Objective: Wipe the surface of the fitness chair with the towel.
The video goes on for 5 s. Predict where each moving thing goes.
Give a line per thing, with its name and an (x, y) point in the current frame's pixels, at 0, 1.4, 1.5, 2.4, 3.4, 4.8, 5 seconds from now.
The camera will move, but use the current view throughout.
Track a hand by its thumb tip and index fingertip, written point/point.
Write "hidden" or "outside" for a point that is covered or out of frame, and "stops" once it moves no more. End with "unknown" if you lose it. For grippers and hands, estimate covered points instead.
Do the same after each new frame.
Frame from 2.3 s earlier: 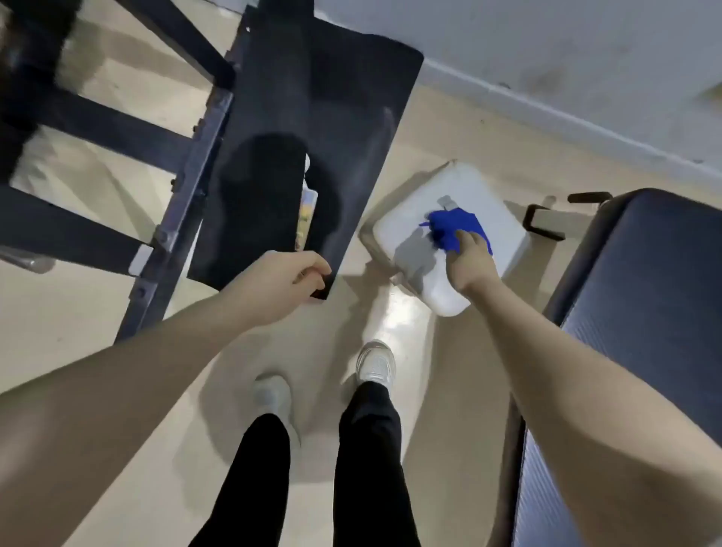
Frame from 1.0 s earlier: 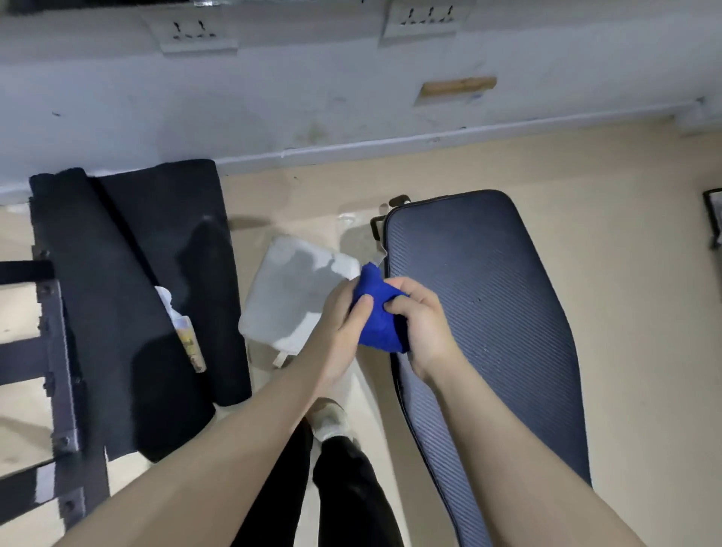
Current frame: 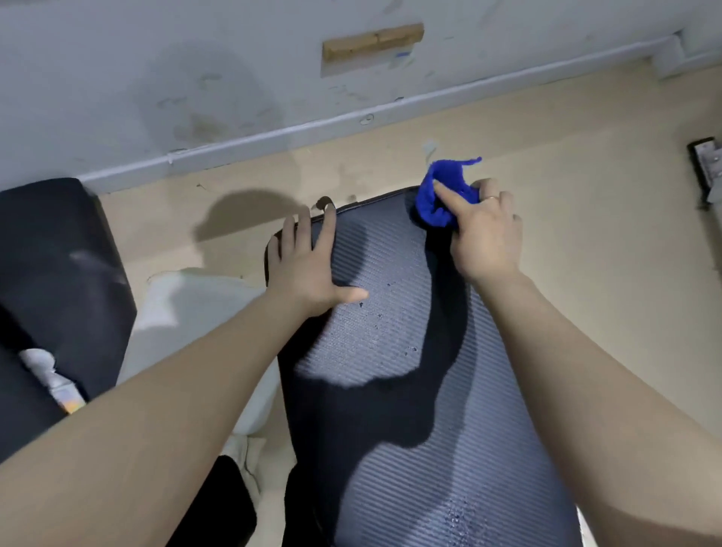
blue towel: (446, 192) (364, 232) (380, 213) (307, 229) (382, 246) (474, 271) (392, 314)
left hand: (368, 295)/(329, 201) (336, 257)/(336, 219) (302, 241)/(325, 219) (240, 255)/(275, 260) (318, 344)/(288, 319) (368, 341)/(266, 315) (343, 349)/(267, 310)
right hand: (460, 222)/(436, 180) (368, 256)/(359, 228) (375, 233)/(376, 214) (308, 254)/(299, 218) (381, 272)/(376, 233) (468, 292)/(472, 257) (390, 343)/(388, 296)

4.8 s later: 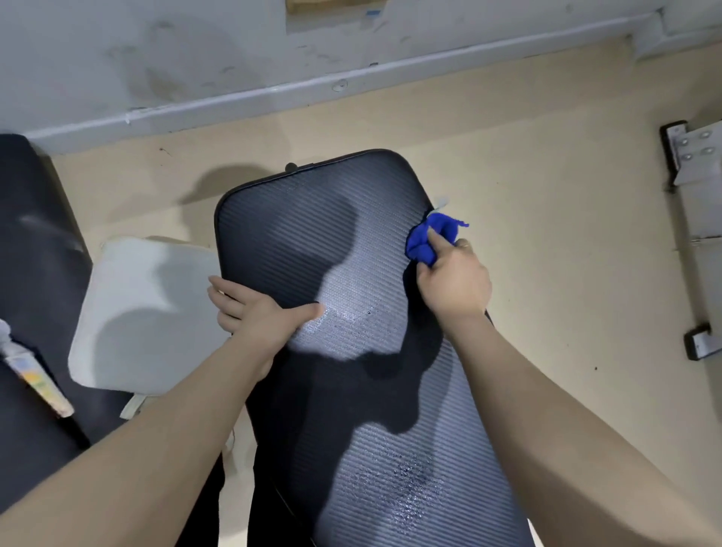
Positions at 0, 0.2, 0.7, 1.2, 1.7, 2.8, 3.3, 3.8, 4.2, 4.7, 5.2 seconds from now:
blue towel: (431, 237) (347, 278) (261, 316) (256, 347) (273, 369) (339, 363) (368, 373) (411, 348) (430, 353) (469, 343) (361, 360)
left hand: (322, 304)/(218, 278) (296, 312)/(220, 272) (204, 331)/(229, 312) (206, 334)/(237, 326) (221, 362)/(248, 353) (320, 409)/(229, 345) (329, 401)/(282, 338) (350, 465)/(360, 362) (371, 413)/(379, 346) (373, 413)/(394, 338) (323, 416)/(328, 352)
right hand: (424, 258)/(430, 224) (344, 307)/(344, 260) (265, 367)/(263, 318) (263, 397)/(246, 355) (269, 421)/(262, 375) (346, 394)/(331, 359) (378, 423)/(365, 385) (416, 375)/(401, 339) (434, 396)/(427, 359) (467, 370)/(461, 335) (353, 388)/(352, 345)

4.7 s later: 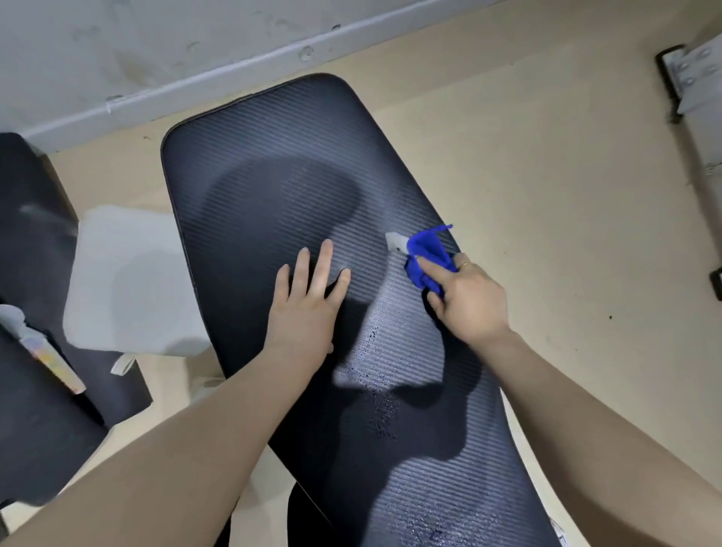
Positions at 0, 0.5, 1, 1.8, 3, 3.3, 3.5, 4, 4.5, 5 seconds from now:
blue towel: (429, 259) (316, 282) (279, 299) (232, 406) (328, 347) (372, 311) (346, 352) (356, 379) (409, 352) (453, 350)
left hand: (336, 337)/(347, 257) (273, 328)/(278, 271) (199, 312)/(223, 307) (211, 364)/(231, 345) (263, 349)/(206, 329) (267, 350)/(205, 332) (266, 352)/(205, 331) (311, 399)/(310, 349) (371, 418)/(378, 346) (373, 415)/(380, 343)
right hand: (429, 287)/(420, 254) (311, 310)/(306, 268) (278, 343)/(277, 306) (240, 444)/(233, 421) (323, 371)/(328, 347) (362, 332)/(371, 308) (338, 375)/(343, 347) (347, 400)/(349, 371) (404, 372)/(403, 341) (445, 369)/(445, 344)

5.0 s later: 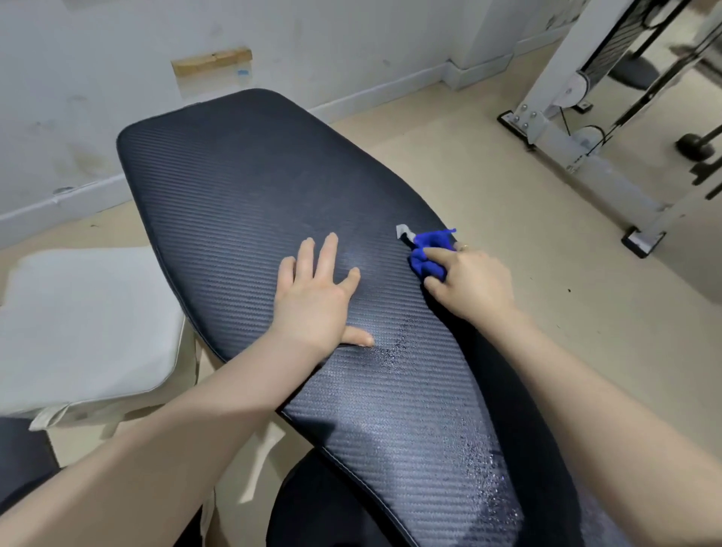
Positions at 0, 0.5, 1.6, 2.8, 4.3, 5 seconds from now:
blue towel: (431, 253) (447, 243) (304, 323) (352, 323) (467, 280) (428, 315)
left hand: (375, 335)/(359, 259) (377, 336)/(359, 261) (256, 326)/(197, 285) (285, 340)/(262, 341) (410, 373)/(386, 306) (397, 340)/(392, 308)
right hand: (431, 271)/(422, 256) (442, 259)/(436, 248) (309, 348)/(290, 325) (354, 348)/(342, 324) (467, 298)/(463, 286) (431, 339)/(418, 315)

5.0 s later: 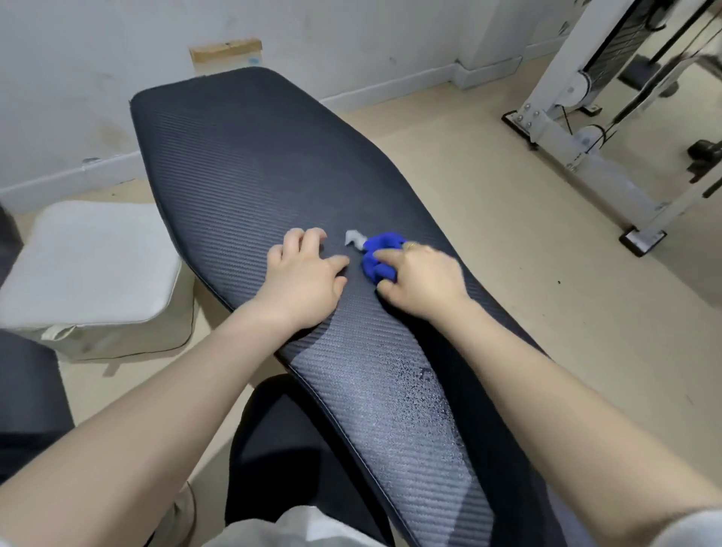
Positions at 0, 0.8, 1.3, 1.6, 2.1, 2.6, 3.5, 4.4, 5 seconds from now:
blue towel: (382, 256) (284, 322) (329, 332) (322, 380) (367, 336) (402, 312) (461, 280) (445, 296) (388, 373)
left hand: (347, 268)/(348, 246) (243, 290)/(226, 289) (268, 327)/(263, 320) (284, 338)/(260, 325) (307, 365)/(255, 325) (313, 364)/(251, 324) (381, 363)/(371, 347) (368, 358)/(377, 346) (328, 399)/(314, 372)
right hand: (382, 275)/(375, 258) (291, 345)/(276, 332) (332, 359)/(321, 342) (324, 407)/(311, 386) (367, 360)/(357, 331) (397, 335)/(395, 312) (455, 300)/(449, 281) (442, 315)/(436, 303) (387, 403)/(370, 377)

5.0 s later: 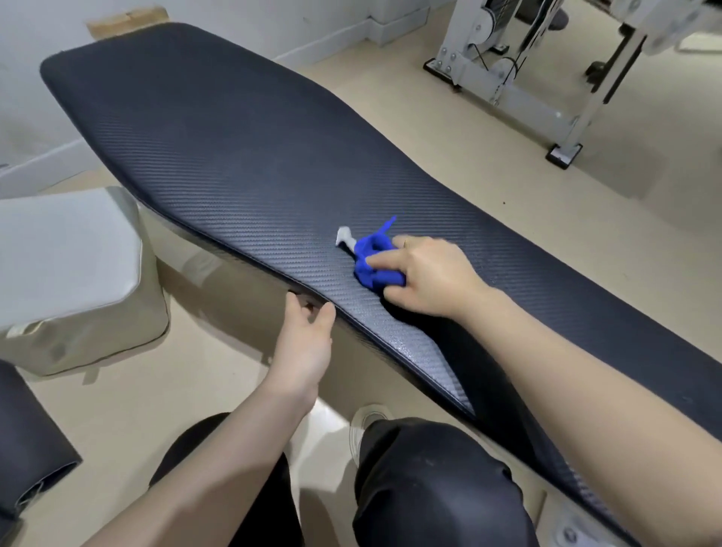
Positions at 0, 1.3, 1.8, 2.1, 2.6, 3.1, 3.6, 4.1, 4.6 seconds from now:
blue towel: (378, 261) (399, 248) (420, 262) (443, 229) (475, 224) (475, 244) (444, 345) (434, 372) (442, 322)
left hand: (329, 303)/(309, 291) (339, 296)/(306, 289) (336, 297)/(317, 280) (344, 303)/(283, 305) (401, 288)/(314, 316) (403, 289)/(313, 313) (386, 287)/(328, 296) (367, 307)/(371, 295) (393, 295)/(339, 307)
right hand: (383, 284)/(363, 271) (398, 266)/(389, 255) (422, 284)/(411, 267) (441, 245)/(431, 232) (481, 241)/(468, 233) (480, 263)/(463, 246) (464, 375)/(444, 362) (459, 401)/(440, 392) (458, 344)/(428, 327)

